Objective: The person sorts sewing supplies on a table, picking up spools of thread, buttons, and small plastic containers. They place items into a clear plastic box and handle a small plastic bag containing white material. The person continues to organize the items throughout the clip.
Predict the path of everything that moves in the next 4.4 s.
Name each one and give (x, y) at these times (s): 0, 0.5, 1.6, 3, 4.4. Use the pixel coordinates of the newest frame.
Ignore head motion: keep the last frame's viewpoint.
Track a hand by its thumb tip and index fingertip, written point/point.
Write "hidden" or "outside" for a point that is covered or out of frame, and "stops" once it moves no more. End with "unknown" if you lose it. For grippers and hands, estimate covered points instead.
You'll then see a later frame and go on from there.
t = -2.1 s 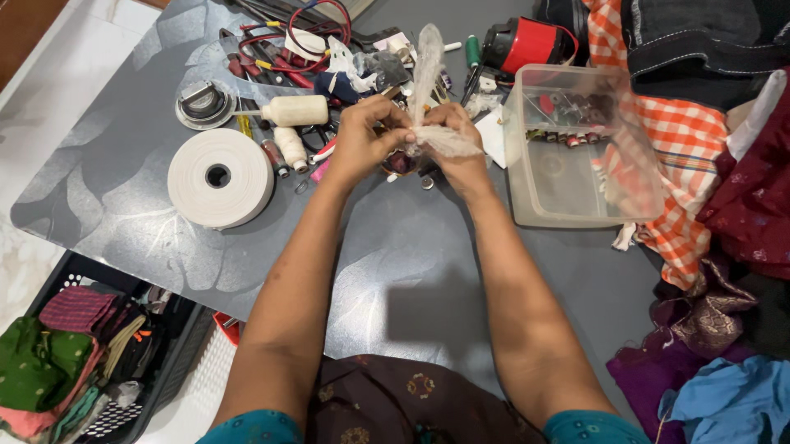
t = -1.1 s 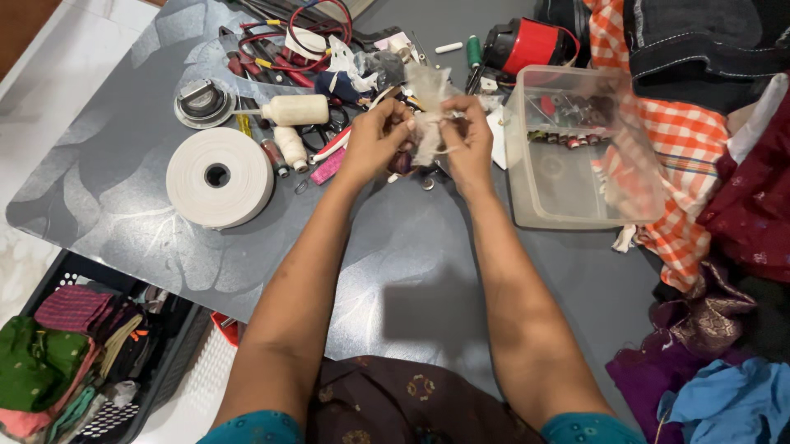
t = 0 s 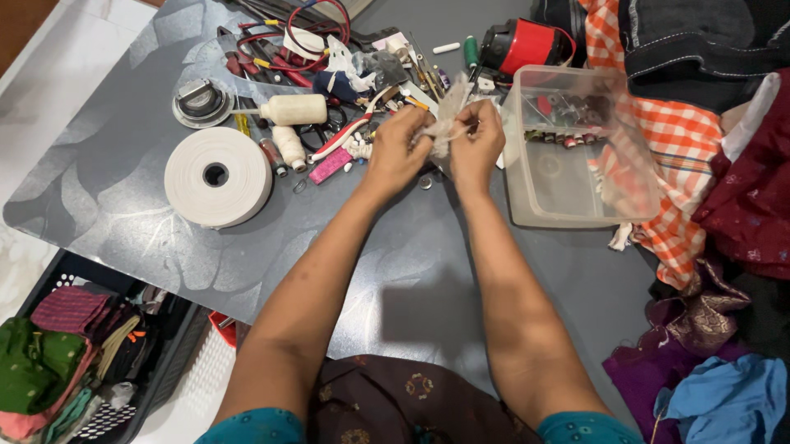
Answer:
small translucent plastic bag of buttons: (444, 126) (426, 129) (434, 128) (475, 91) (463, 96)
left hand: (424, 136)/(427, 125) (414, 122)/(426, 111) (425, 132)/(424, 120) (449, 157)/(434, 140) (431, 146)/(433, 135)
right hand: (456, 122)/(462, 118) (440, 131)/(433, 116) (449, 124)/(455, 109) (492, 93)/(480, 80) (453, 116)/(469, 80)

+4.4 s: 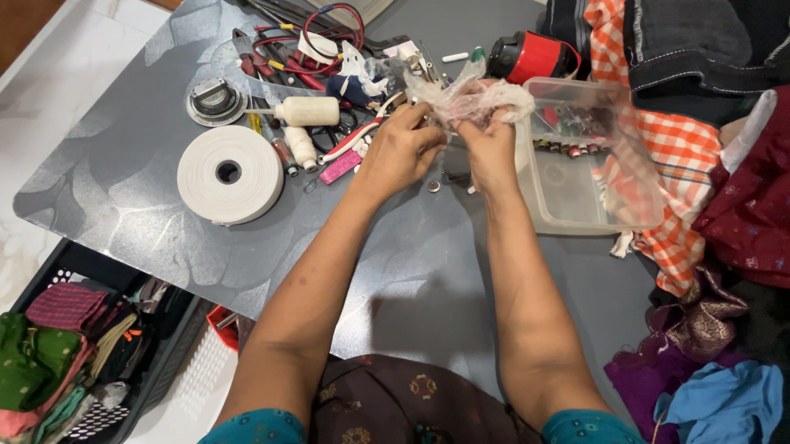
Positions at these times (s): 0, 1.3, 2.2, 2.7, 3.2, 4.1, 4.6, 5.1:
small translucent plastic bag of buttons: (469, 102) (452, 113) (461, 118) (455, 120) (433, 111) (440, 116) (456, 123) (447, 102)
left hand: (437, 151)/(439, 140) (426, 130)/(417, 102) (427, 126)/(424, 109) (436, 127)/(432, 108) (420, 111)/(427, 98) (413, 128)/(421, 106) (419, 128)/(431, 120) (410, 115)/(416, 96)
right hand: (458, 121)/(474, 87) (455, 127)/(458, 89) (461, 125)/(461, 105) (448, 129)/(468, 98) (452, 121)/(456, 104) (442, 130)/(450, 115) (442, 127)/(458, 114) (445, 127)/(452, 102)

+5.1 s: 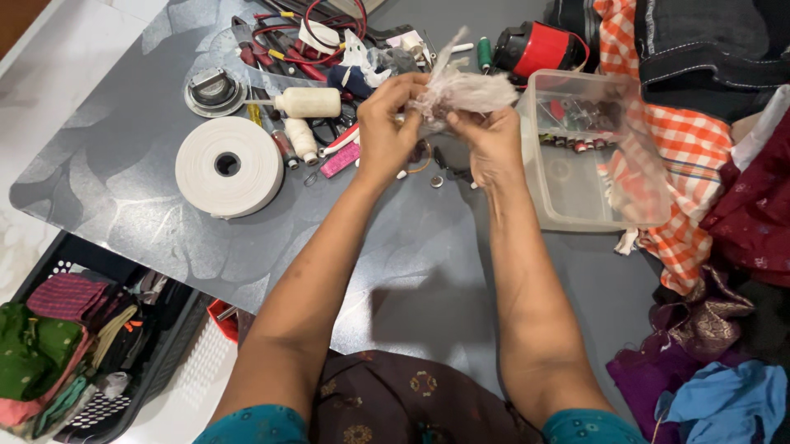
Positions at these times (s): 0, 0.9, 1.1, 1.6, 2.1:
small translucent plastic bag of buttons: (452, 96) (423, 114) (426, 114) (431, 119) (439, 116)
left hand: (414, 109)/(421, 90) (409, 114)/(411, 91) (425, 123)/(421, 76) (409, 124)/(418, 101) (435, 118)/(442, 92)
right hand: (449, 121)/(457, 96) (436, 127)/(442, 117) (442, 125)/(443, 118) (449, 114)/(464, 125) (449, 119)/(447, 119)

